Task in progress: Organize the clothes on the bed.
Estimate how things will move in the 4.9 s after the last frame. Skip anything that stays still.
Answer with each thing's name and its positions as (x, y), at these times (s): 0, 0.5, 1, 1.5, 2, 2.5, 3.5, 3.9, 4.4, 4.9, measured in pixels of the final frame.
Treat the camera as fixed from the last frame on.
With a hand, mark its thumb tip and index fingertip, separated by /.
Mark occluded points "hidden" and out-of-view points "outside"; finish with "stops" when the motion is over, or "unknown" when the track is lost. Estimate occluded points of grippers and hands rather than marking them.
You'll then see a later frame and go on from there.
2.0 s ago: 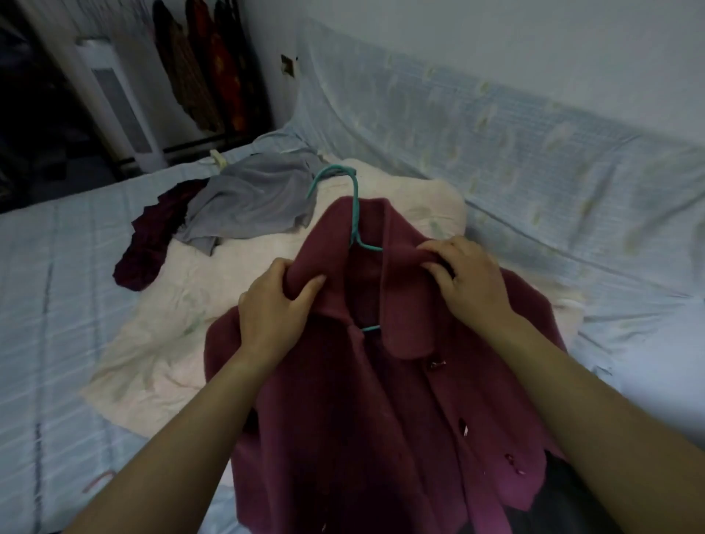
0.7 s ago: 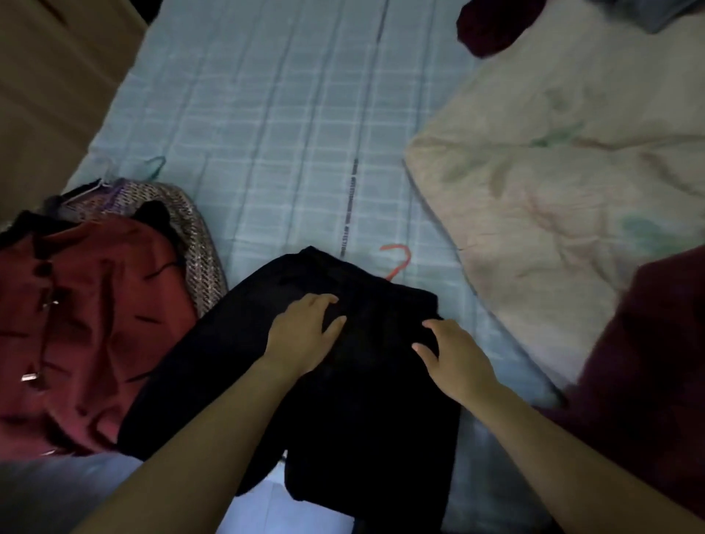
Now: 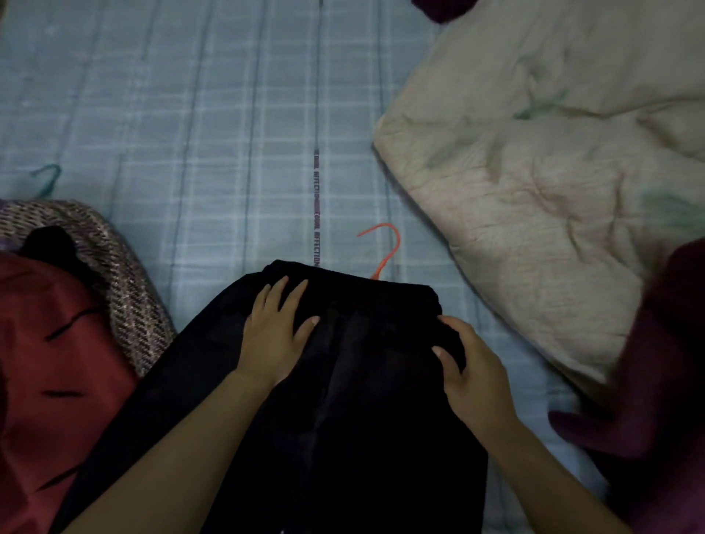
black trousers on orange hanger: (331, 413) (388, 310) (347, 304) stops
red cardigan with black dashes: (50, 385) (50, 385) (50, 385) (50, 385) outside outside hidden hidden hidden hidden
left hand: (315, 314)/(302, 279) (347, 187)/(323, 134) (327, 344)/(291, 300) outside outside outside unknown
right hand: (435, 346)/(435, 318) (572, 123)/(573, 72) (415, 326)/(408, 285) outside/(10, 350) outside outside unknown

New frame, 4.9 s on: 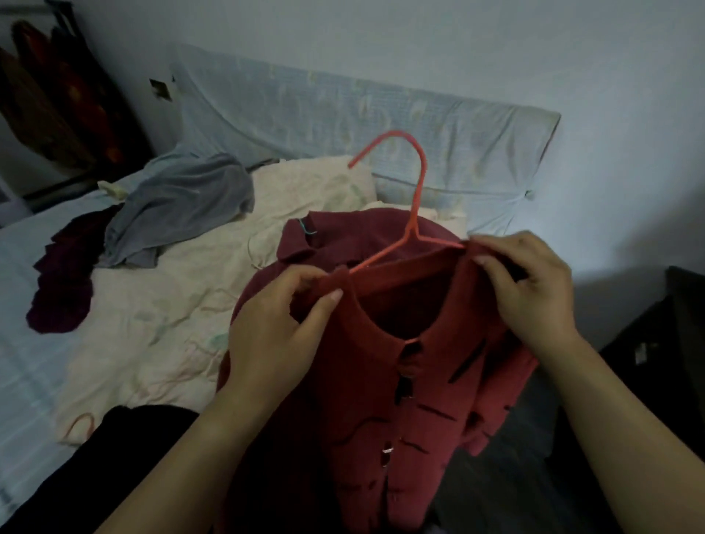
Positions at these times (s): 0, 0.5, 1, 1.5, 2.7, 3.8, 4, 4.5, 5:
red cardigan with black dashes: (391, 407) (358, 310) (370, 316) stops
left hand: (336, 292)/(332, 281) (299, 213)/(288, 207) (296, 332)/(272, 340) outside unknown
right hand: (480, 253)/(473, 235) (361, 184)/(355, 181) (318, 301)/(309, 299) outside unknown

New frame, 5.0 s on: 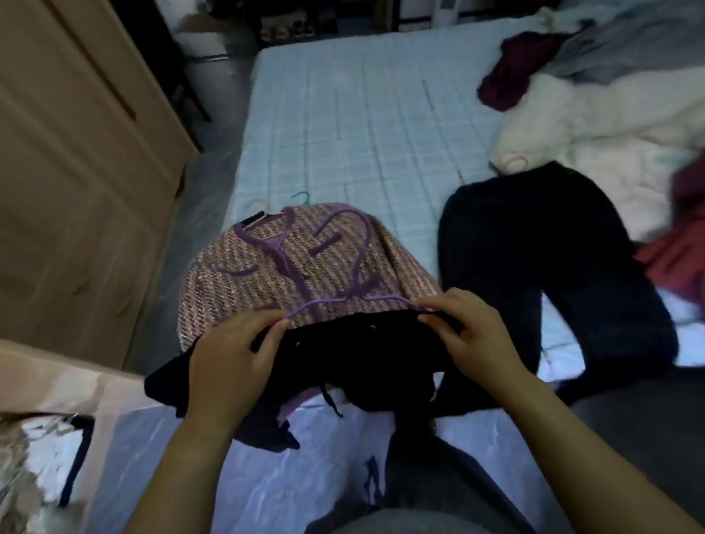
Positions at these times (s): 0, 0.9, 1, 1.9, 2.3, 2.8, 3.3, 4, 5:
black drawstring trousers on purple hanger: (342, 363) (694, 478) outside (597, 237) (540, 268) stops
left hand: (286, 320)/(285, 317) outside outside (603, 113)/(594, 120) (570, 176)/(533, 180) (545, 249)/(506, 253) (357, 441)/(320, 432) (235, 233)/(228, 239) (244, 232)/(238, 237)
right hand: (422, 317)/(414, 303) outside outside outside/(697, 115) (606, 176)/(595, 171) (553, 224)/(529, 225) (363, 393)/(349, 368) (285, 215)/(290, 211) (297, 211)/(298, 210)

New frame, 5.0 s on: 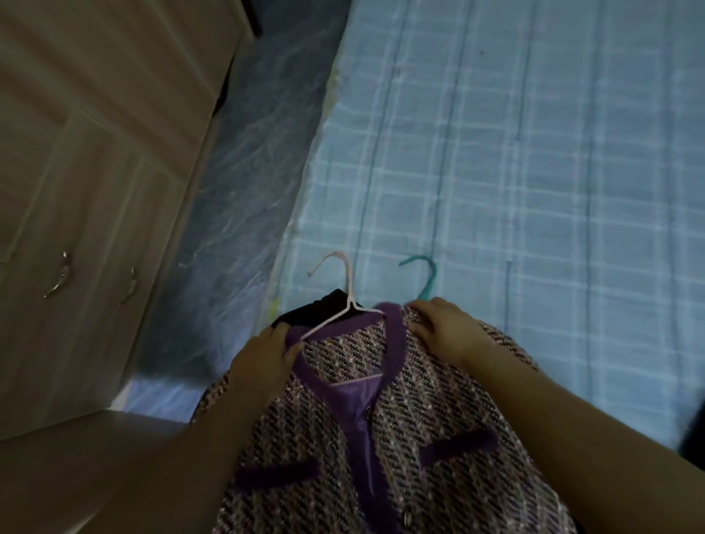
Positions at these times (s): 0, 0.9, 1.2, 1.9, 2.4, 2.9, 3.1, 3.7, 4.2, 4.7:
tweed jacket with purple trim: (374, 440) outside outside hidden hidden hidden hidden hidden hidden hidden

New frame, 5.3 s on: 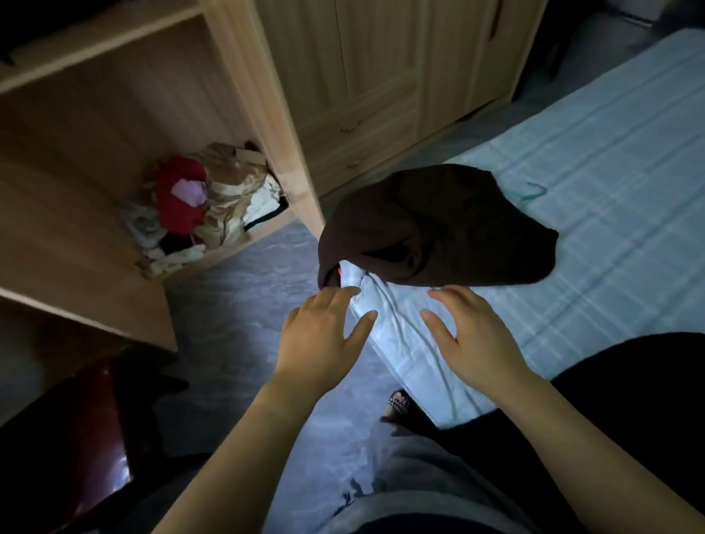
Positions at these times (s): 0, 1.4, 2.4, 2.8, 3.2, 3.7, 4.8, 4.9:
dark brown trousers on teal hanger: (435, 229) (458, 239) (347, 247) (283, 402) outside outside outside outside
left hand: (373, 312)/(358, 288) (494, 194)/(490, 195) (420, 185)/(419, 194) (422, 370)/(411, 360) outside outside outside outside
right hand: (426, 309)/(433, 299) (536, 234)/(558, 236) (444, 342)/(481, 344) outside unknown

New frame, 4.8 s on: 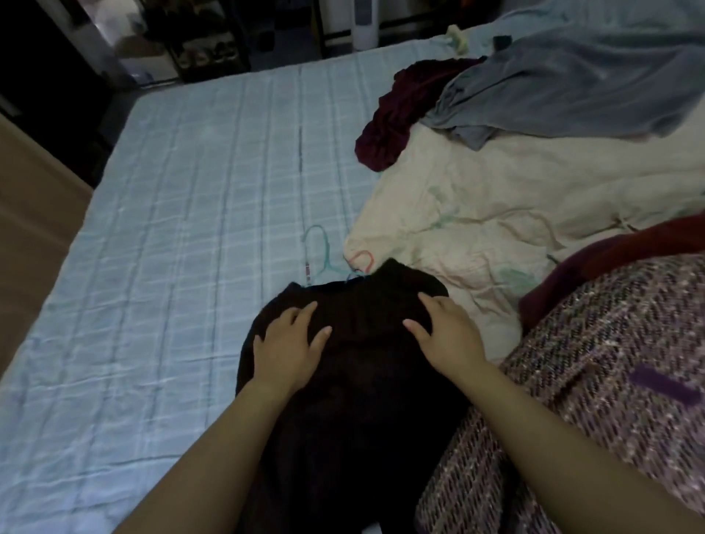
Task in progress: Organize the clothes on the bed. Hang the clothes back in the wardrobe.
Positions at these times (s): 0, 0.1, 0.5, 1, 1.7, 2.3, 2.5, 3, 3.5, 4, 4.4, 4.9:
tweed jacket with purple trim: (606, 396) (606, 396) (606, 396) (606, 396) outside outside outside outside outside outside outside hidden
dark brown trousers on teal hanger: (358, 402) (338, 412) (338, 412) (338, 412) (338, 412) (338, 412) (338, 412) (338, 412) (338, 412) hidden hidden hidden
left hand: (326, 325)/(311, 300) (332, 353)/(319, 324) (408, 518)/(400, 451) outside/(699, 485) outside outside outside outside unknown
right hand: (407, 317)/(423, 292) (405, 344)/(422, 316) outside/(518, 506) outside outside outside outside outside unknown

